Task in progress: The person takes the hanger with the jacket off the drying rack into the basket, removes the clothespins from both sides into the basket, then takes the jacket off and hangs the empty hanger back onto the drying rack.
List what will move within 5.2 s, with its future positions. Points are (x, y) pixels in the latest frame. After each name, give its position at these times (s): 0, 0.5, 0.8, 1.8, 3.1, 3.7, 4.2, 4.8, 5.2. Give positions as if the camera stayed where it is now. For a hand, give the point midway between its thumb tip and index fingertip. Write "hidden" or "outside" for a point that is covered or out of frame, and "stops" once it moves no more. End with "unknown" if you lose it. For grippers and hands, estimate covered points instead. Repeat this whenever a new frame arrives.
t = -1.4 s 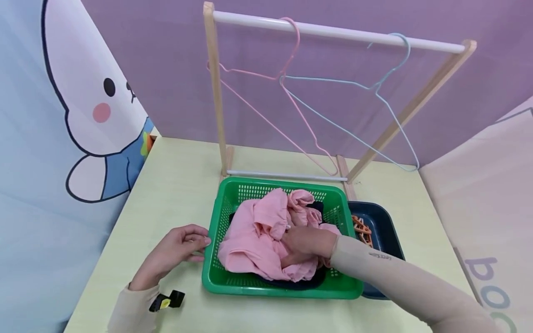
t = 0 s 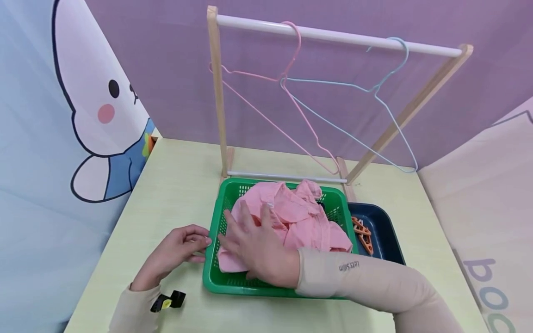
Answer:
right hand: (231, 257) (260, 234) (262, 234) (312, 226) (311, 200) (310, 186) (328, 201) (287, 180) (289, 181)

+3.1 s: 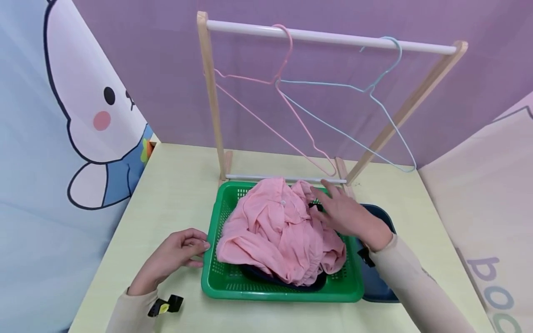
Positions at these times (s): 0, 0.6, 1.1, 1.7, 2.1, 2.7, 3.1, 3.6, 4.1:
right hand: (309, 202) (308, 187) (327, 203) (285, 182) (287, 183) (288, 206) (277, 239) (268, 254) (272, 249)

